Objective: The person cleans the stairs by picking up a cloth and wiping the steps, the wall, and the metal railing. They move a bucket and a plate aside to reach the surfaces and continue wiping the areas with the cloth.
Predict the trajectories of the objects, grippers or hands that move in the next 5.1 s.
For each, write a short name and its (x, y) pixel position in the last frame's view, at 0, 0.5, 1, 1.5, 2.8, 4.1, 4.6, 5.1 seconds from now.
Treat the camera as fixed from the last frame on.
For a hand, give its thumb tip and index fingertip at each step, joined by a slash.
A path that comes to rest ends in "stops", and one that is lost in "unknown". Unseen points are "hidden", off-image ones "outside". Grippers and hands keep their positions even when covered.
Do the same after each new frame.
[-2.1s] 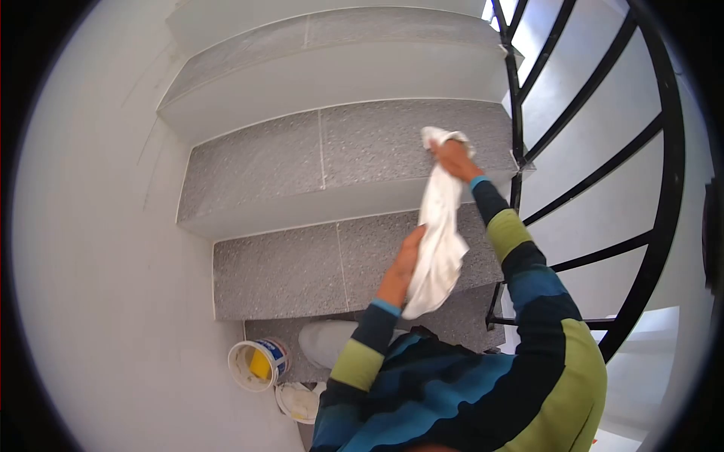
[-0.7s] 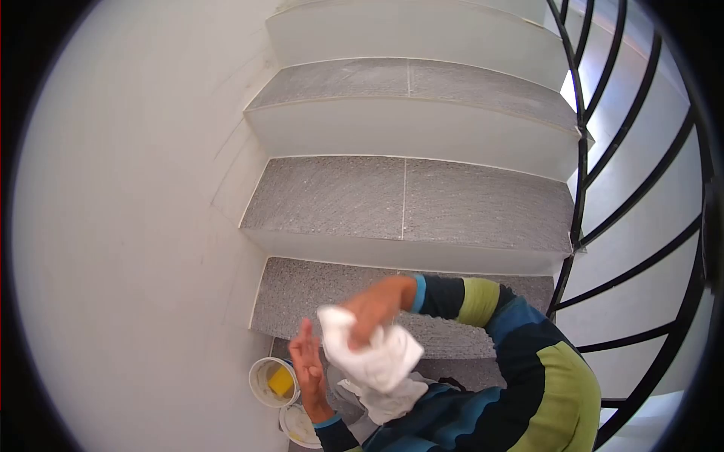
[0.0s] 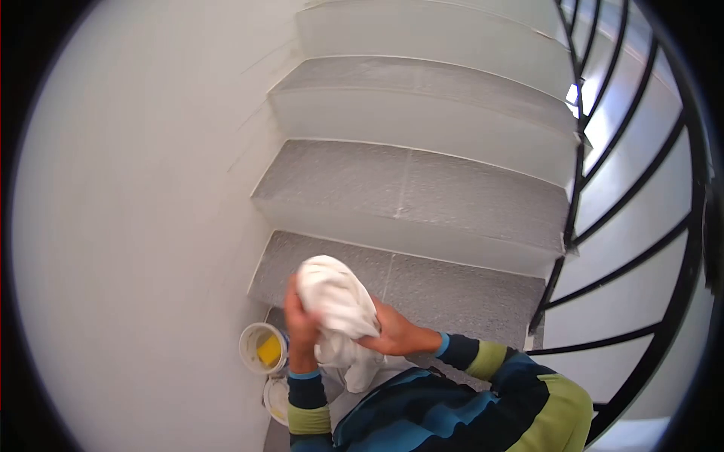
white cloth: (337, 311) (444, 227) (438, 216) (298, 252) (306, 192) (386, 228) (231, 277) (366, 274)
left hand: (345, 316)/(343, 270) (392, 319)/(398, 304) (431, 246)/(437, 244) (332, 266)/(329, 254) (314, 213)/(318, 208) (399, 276)/(401, 274) (300, 311)/(252, 294) (366, 279)/(348, 255)
right hand: (352, 340)/(344, 292) (486, 181)/(489, 164) (436, 180)/(442, 162) (274, 224)/(262, 220) (292, 157)/(292, 145) (361, 171)/(367, 167) (244, 244)/(245, 255) (381, 298)/(369, 233)

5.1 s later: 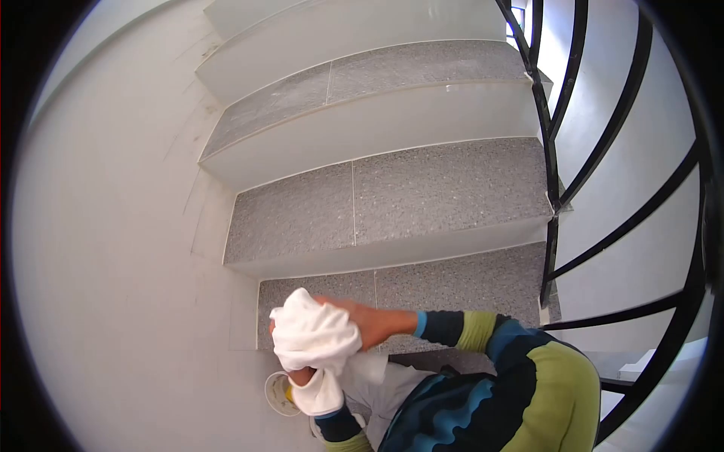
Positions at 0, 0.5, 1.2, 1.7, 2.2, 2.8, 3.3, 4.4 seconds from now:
white cloth: (312, 339) (391, 185) (388, 189) (387, 175) (482, 154) (319, 77) (343, 61) (380, 62)
left hand: (309, 347)/(292, 323) (313, 360)/(301, 337) (261, 374)/(254, 356) (242, 147)/(245, 145) unknown
right hand: (335, 356)/(303, 297) (387, 205)/(393, 164) (374, 197)/(386, 166) (369, 185)/(374, 163) (500, 128)/(509, 135) (325, 78)/(350, 70) (331, 67)/(334, 52) (378, 74)/(367, 58)

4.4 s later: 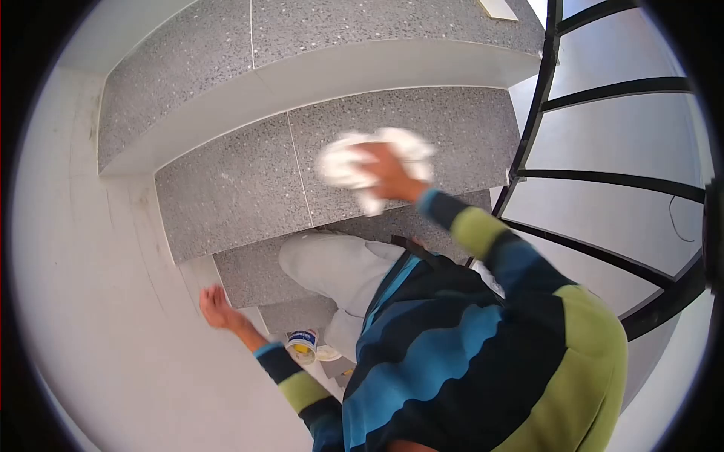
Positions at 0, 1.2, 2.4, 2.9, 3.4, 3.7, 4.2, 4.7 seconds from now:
white cloth: (368, 165) (205, 229) (199, 250) (369, 194) (169, 229) (182, 201) (433, 129) (184, 204)
left hand: (205, 300)/(201, 287) (322, 369)/(322, 366) (334, 348)/(332, 346) (331, 337)/(330, 335) (330, 339)/(330, 337) (334, 337)/(333, 334) (332, 327)/(331, 326) (335, 332)/(335, 330)
right hand: (365, 181)/(354, 162) (212, 234)/(187, 228) (182, 249)/(163, 247) (375, 204)/(354, 194) (167, 220)/(138, 216) (179, 216)/(158, 208) (421, 128)/(421, 97) (172, 232)/(153, 205)

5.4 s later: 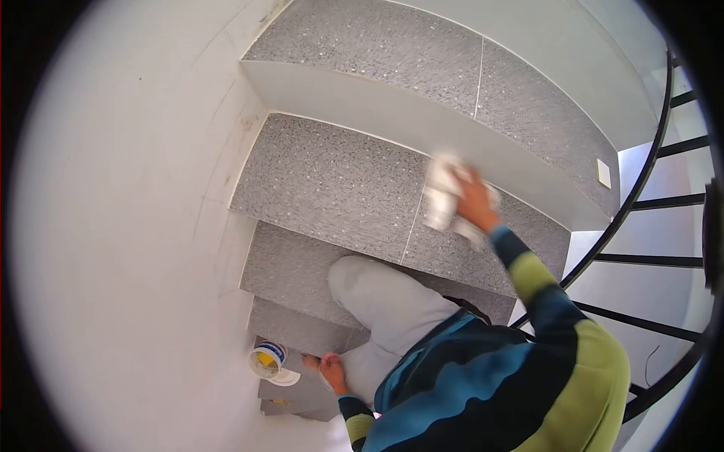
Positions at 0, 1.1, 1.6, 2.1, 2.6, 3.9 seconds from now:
white cloth: (450, 198) (331, 142) (550, 236) (354, 323) (329, 338) (532, 231)
small flat white square piece: (604, 173) (604, 173) (604, 173) (604, 173) (597, 168) (569, 256)
left hand: (334, 352)/(331, 350) (336, 361)/(336, 359) (338, 346)/(336, 343) (366, 337)/(356, 301) (358, 350)/(324, 346) (524, 281)/(510, 240)
right hand: (454, 190)/(449, 164) (319, 132)/(307, 119) (554, 239)/(558, 217) (514, 229)/(509, 194) (592, 164)/(602, 162) (545, 259)/(551, 211)

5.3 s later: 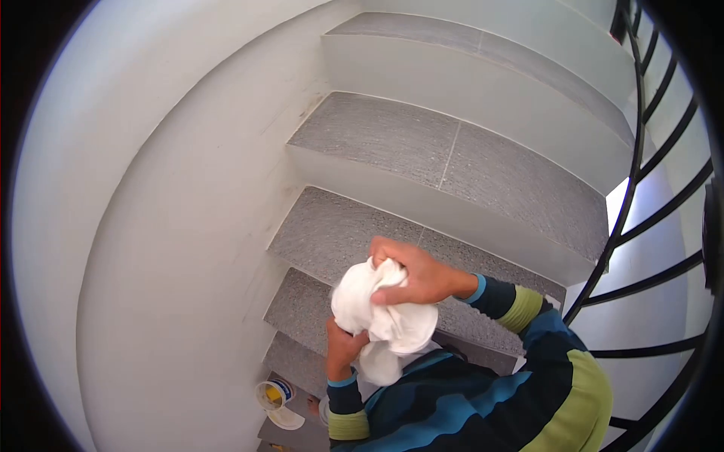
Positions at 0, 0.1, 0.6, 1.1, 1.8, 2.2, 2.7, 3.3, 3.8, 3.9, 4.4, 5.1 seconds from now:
white cloth: (380, 314) (383, 323) (341, 341) (323, 369) (325, 356) (325, 277) (318, 124) (450, 153) (389, 267) (352, 249) (339, 108) (345, 129)
left hand: (371, 325)/(348, 288) (358, 347)/(346, 308) (297, 355)/(295, 339) (307, 380)/(285, 356) (347, 364)/(309, 339) (333, 341)/(315, 270) (295, 360)/(289, 354) (291, 344)/(284, 335) (371, 263)/(378, 243) (341, 242)/(361, 225) (337, 244)/(311, 228) (342, 249)/(313, 230)
right hand: (378, 303)/(378, 270) (378, 308)/(390, 283) (360, 289)/(362, 285) (337, 368)/(316, 349) (284, 355)/(259, 342) (343, 324)/(331, 266) (299, 114)/(319, 88) (451, 154)/(463, 142) (414, 267)/(416, 226) (355, 265)/(348, 220) (329, 96)/(330, 83) (324, 125)/(331, 104)

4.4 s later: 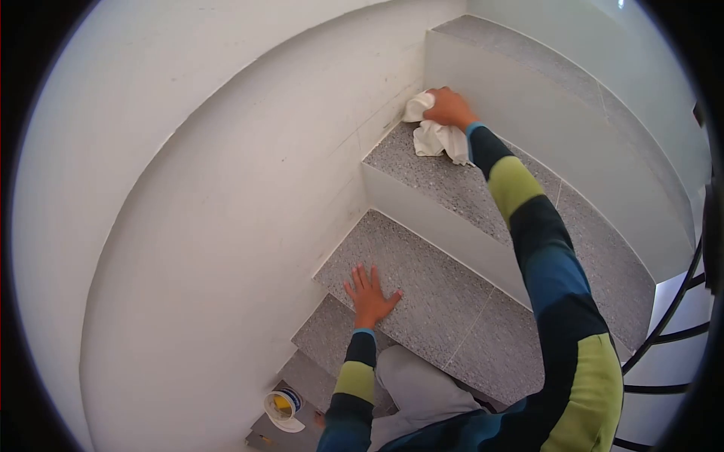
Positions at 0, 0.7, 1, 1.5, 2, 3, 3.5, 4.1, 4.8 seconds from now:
white cloth: (434, 128) (440, 159) (425, 132) (592, 245) (464, 130) (625, 226) (522, 51) (674, 192) (668, 174)
left hand: (399, 289)/(371, 264) (404, 296)/(372, 265) (404, 295)/(371, 264) (403, 296)/(370, 264) (405, 298)/(373, 264) (460, 275)/(462, 266) (509, 205)/(492, 171) stops
right hand: (427, 111)/(427, 93) (418, 149)/(426, 121) (417, 113)/(416, 93) (600, 214)/(600, 208) (434, 123)/(432, 99) (648, 194)/(654, 163) (505, 37)/(513, 30) (685, 166)/(689, 164) (669, 178)/(670, 175)

